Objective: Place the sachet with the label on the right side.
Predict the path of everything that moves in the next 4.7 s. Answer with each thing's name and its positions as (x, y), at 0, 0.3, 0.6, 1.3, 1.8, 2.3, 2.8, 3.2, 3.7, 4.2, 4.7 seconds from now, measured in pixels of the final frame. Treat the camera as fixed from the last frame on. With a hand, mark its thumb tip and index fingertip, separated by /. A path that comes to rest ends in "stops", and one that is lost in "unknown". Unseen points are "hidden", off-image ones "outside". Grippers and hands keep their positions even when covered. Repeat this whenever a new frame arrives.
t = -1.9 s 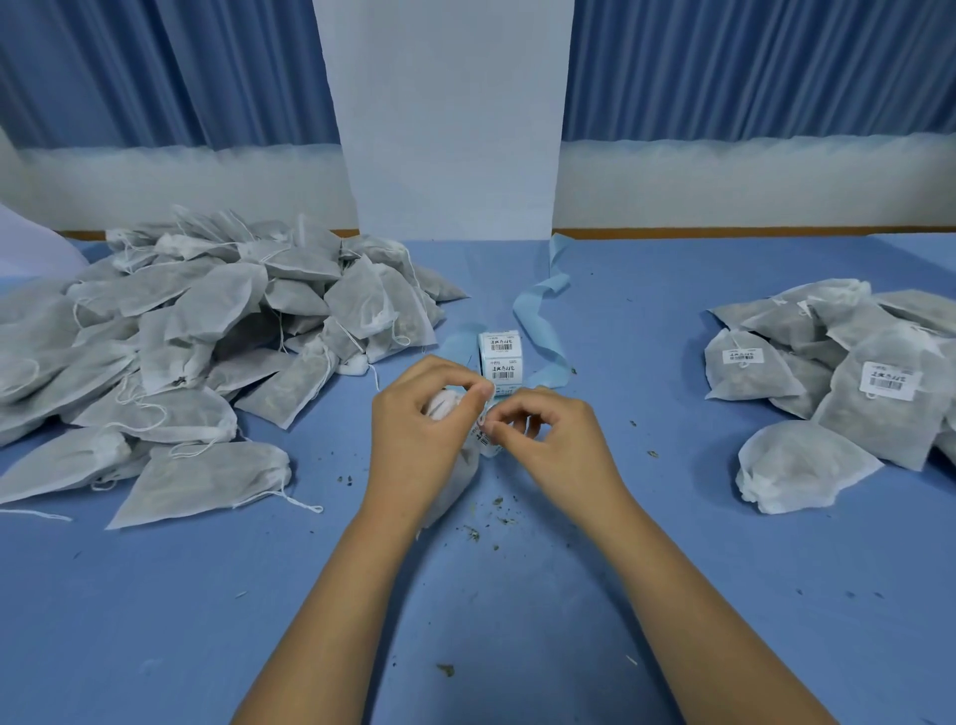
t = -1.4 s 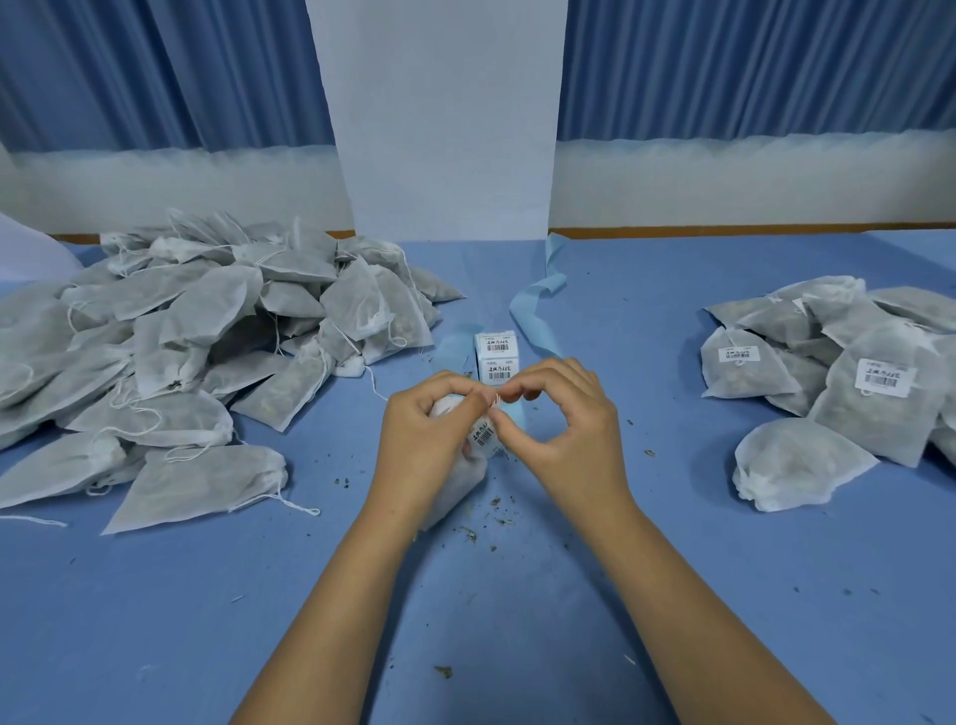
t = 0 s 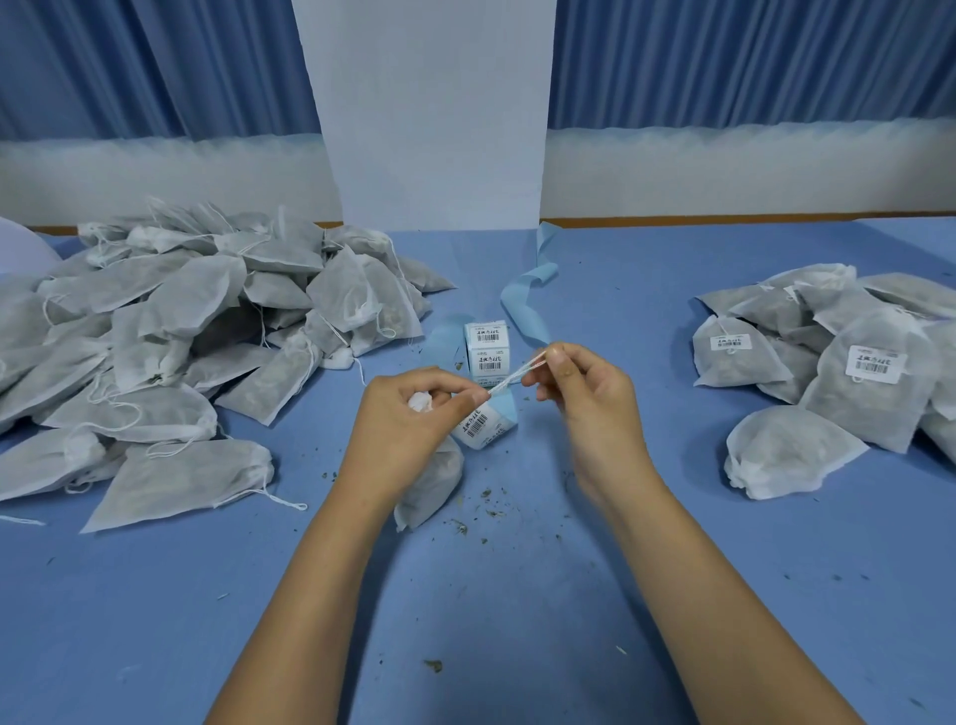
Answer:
white drawstring sachet: (429, 475) (427, 475) (416, 432) (394, 378) (451, 365) (453, 372) (346, 358) (451, 365) (417, 368) (460, 400) (476, 397)
white barcode label: (480, 426) (480, 426) (480, 426) (480, 426) (482, 416) (484, 413) (393, 345) (495, 379) (520, 377) (542, 357) (483, 396)
left hand: (483, 391)/(486, 401) (475, 394)/(475, 399) (377, 341)/(395, 338) (412, 364)/(318, 304) (473, 405)/(486, 397) (481, 406)/(487, 401) (368, 346)/(382, 344) (476, 376)/(474, 373) (448, 361)/(455, 351) (464, 386)/(452, 389) (491, 424)/(496, 337)
right hand: (549, 352)/(531, 365) (558, 354)/(551, 357) (493, 375)/(482, 384) (475, 403)/(486, 388) (488, 406)/(492, 401) (488, 411)/(489, 406) (509, 402)/(523, 402) (508, 368)/(496, 391) (540, 380)/(534, 385) (566, 348)/(563, 372) (495, 385)/(508, 403)

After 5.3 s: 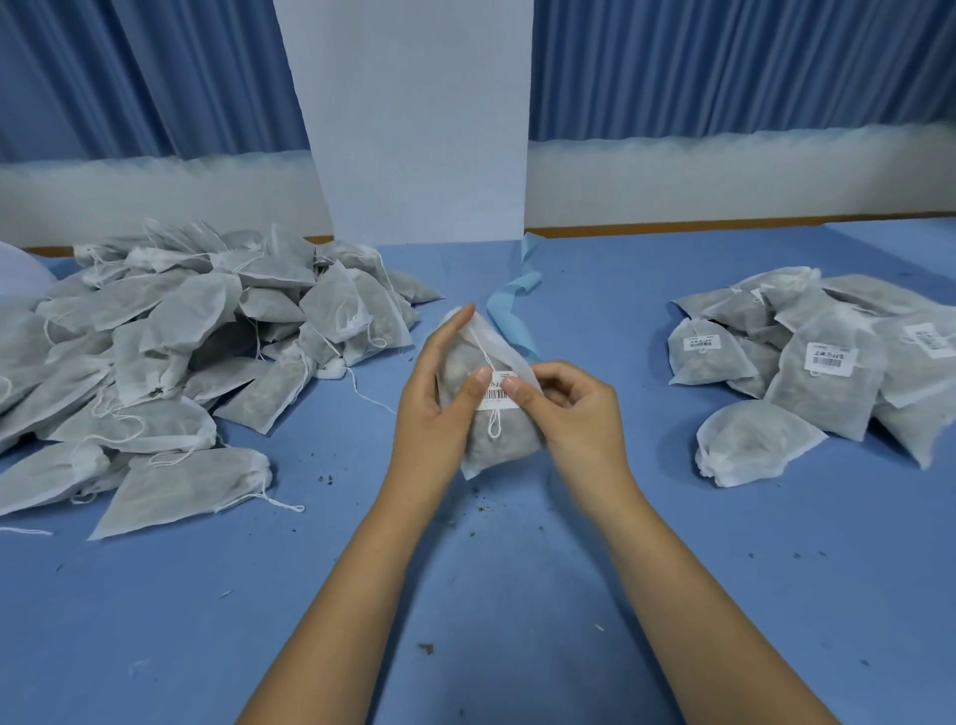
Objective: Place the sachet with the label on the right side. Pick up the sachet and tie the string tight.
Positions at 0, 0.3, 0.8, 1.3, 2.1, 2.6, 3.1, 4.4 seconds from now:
white drawstring sachet: (490, 401) (582, 387) (660, 300) stops
white drawstring sachet: (267, 393) (267, 393) (267, 393) (267, 393) (384, 380) (425, 381) (438, 407) (431, 416)
white barcode label: (497, 390) (615, 379) hidden hidden hidden hidden hidden hidden
left hand: (490, 369)/(475, 310) (604, 371)/(541, 333) (687, 385)/(660, 373) (423, 368)/(451, 360) (350, 386)/(378, 377) (389, 388)/(412, 363) (363, 373)/(410, 390) (466, 404)/(475, 398)
right hand: (503, 380)/(506, 379) (624, 387)/(623, 396) (717, 399)/(709, 395) (468, 415)/(454, 407) (421, 388)/(404, 338) (470, 385)/(473, 346) (487, 384)/(479, 377) (483, 386)/(476, 377)

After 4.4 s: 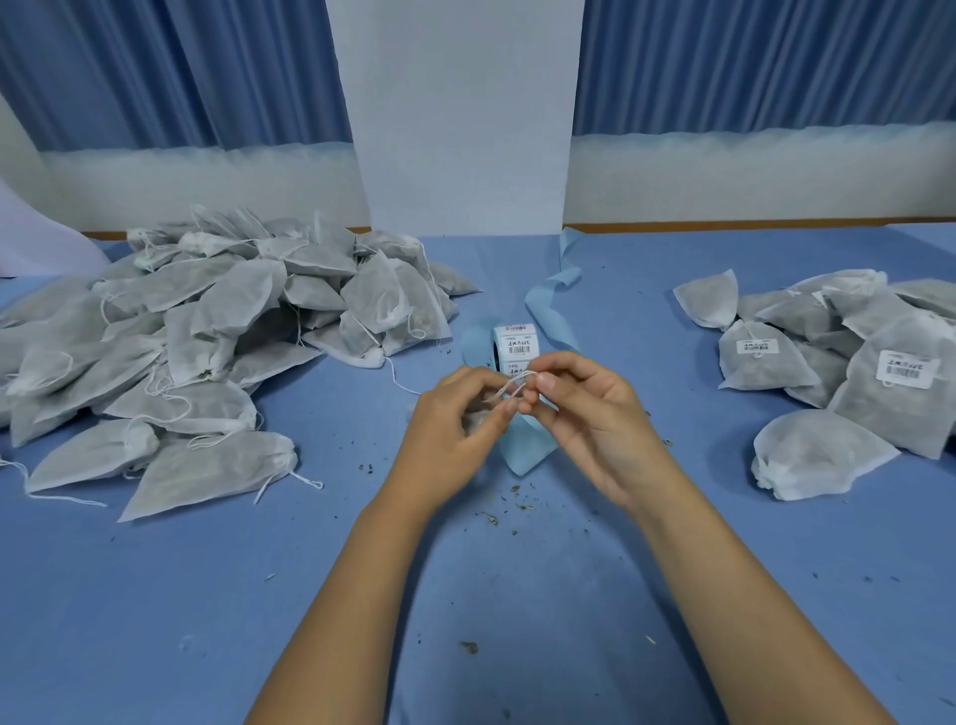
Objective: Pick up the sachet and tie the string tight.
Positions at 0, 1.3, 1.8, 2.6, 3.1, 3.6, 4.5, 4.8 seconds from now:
white drawstring sachet: (481, 410) (465, 433) (474, 430) (462, 418) (444, 412) (431, 423) (413, 362) (473, 359)
left hand: (516, 398)/(526, 393) (492, 384)/(505, 370) (521, 418)/(521, 418) (501, 392)/(506, 401) (488, 388)/(493, 401) (432, 366)/(422, 377) (410, 375)/(419, 359) (482, 389)/(493, 393)
right hand: (537, 381)/(529, 371) (508, 408)/(502, 412) (531, 383)/(530, 388) (504, 398)/(509, 394) (573, 372)/(567, 377) (578, 358)/(573, 368) (551, 416)/(536, 378) (522, 428)/(523, 428)

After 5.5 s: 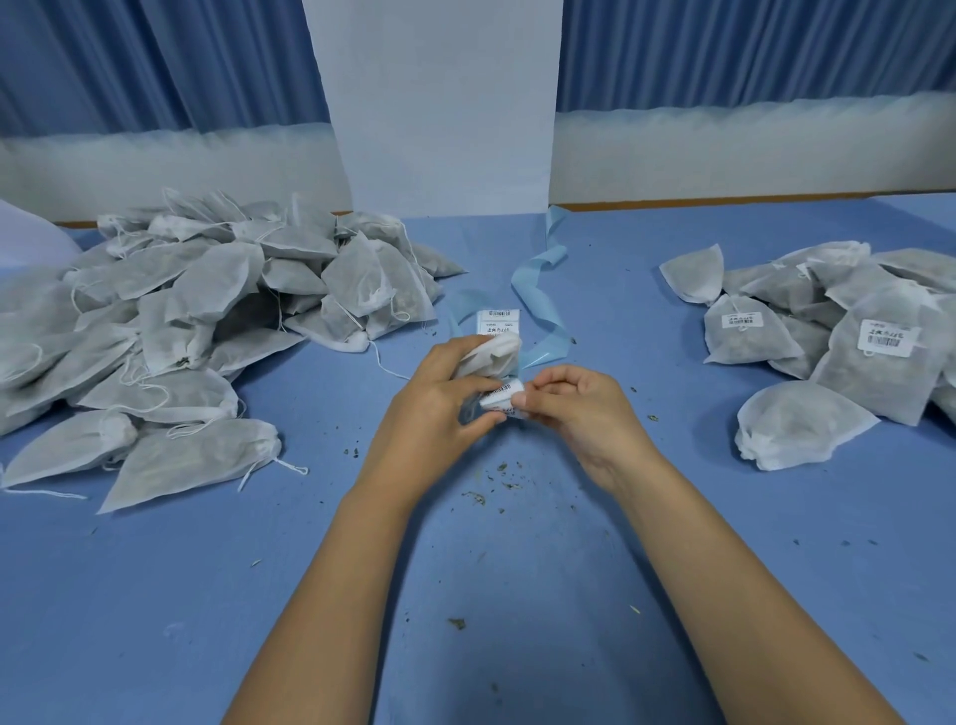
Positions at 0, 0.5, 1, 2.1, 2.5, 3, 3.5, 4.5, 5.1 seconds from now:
white drawstring sachet: (485, 360) (487, 367) (434, 326) (442, 350) (452, 360) (483, 377) (483, 375) (495, 372) (534, 346)
white barcode label: (502, 396) (501, 398) (460, 350) (515, 353) (506, 349) (527, 316) (546, 311) (500, 378) (557, 355)
left hand: (502, 412)/(505, 383) (487, 392)/(496, 393) (429, 343)/(438, 339) (452, 350)/(455, 321) (455, 356)/(461, 329) (485, 375)/(456, 385) (488, 373)/(485, 339) (490, 370)/(495, 326) (536, 336)/(515, 297)
right hand: (513, 403)/(530, 386) (511, 400)/(525, 383) (508, 362)/(503, 383) (531, 346)/(534, 368) (528, 353)/(528, 366) (525, 361)/(530, 324) (556, 331)/(553, 334) (497, 374)/(526, 391) (576, 364)/(573, 371)

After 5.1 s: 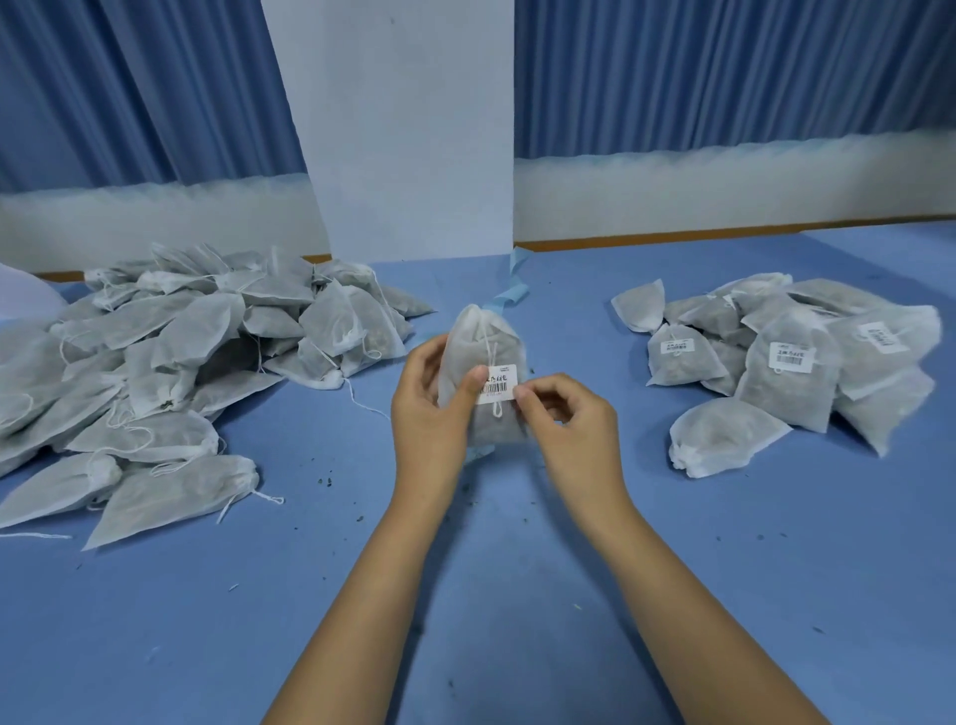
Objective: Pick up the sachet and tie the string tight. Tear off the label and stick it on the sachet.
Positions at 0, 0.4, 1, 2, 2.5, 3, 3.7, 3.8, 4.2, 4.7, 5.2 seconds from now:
white drawstring sachet: (484, 377) (567, 378) (659, 396) stops
white drawstring sachet: (332, 320) (332, 320) (332, 320) (323, 319) (288, 346) (378, 408) (354, 353) (361, 364) (419, 447) (405, 482) (403, 478)
white barcode label: (497, 384) (593, 377) (757, 327) hidden hidden hidden hidden hidden hidden hidden hidden
white drawstring sachet: (172, 498) (172, 498) (172, 498) (172, 498) (118, 509) (118, 524) (138, 530) stops
left hand: (481, 369)/(460, 336) (594, 371)/(573, 364) (639, 374)/(646, 387) (210, 371)/(161, 325) (236, 358)/(232, 329) (290, 396)/(294, 361) (314, 371)/(334, 368) (349, 356)/(368, 373) (466, 391)/(465, 407) (460, 412)/(459, 419) (446, 408)/(449, 386)
right hand: (517, 391)/(514, 397) (601, 376)/(602, 394) (701, 389)/(695, 390) (313, 349)/(345, 311) (295, 400)/(296, 400) (277, 421)/(272, 415) (364, 380)/(371, 362) (355, 394)/(360, 371) (459, 417)/(431, 378) (496, 381)/(491, 382) (457, 423)/(455, 423)

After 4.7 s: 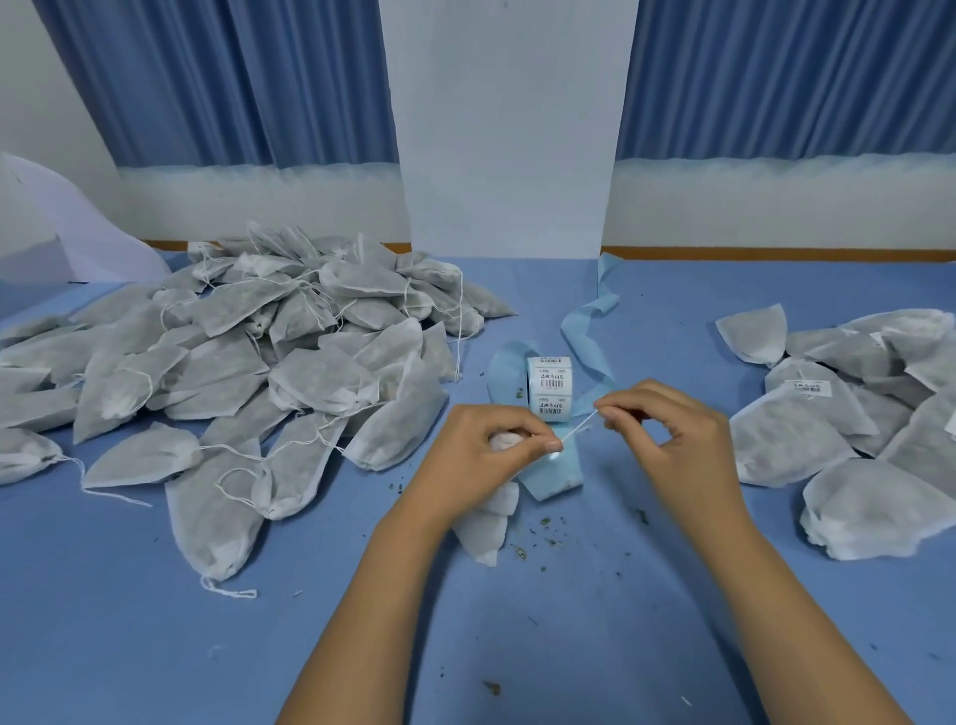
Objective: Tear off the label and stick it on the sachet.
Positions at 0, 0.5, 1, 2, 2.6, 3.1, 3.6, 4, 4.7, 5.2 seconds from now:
white drawstring sachet: (488, 508) (486, 504) (492, 511) (514, 522) (515, 533) (510, 543) (516, 540) (514, 525) (500, 472) (523, 418)
left hand: (558, 438)/(558, 448) (540, 431)/(547, 407) (565, 462)/(565, 461) (563, 423)/(566, 434) (561, 414)/(576, 424) (569, 434)/(579, 419) (573, 430)/(573, 411) (551, 416)/(544, 414) (494, 404)/(488, 422) (517, 401)/(499, 358)
right hand: (603, 407)/(597, 409) (552, 450)/(549, 450) (584, 413)/(582, 422) (569, 424)/(571, 429) (571, 421)/(571, 417) (591, 412)/(586, 416) (604, 411)/(598, 417) (608, 410)/(602, 413) (562, 435)/(558, 443) (533, 457)/(529, 458)

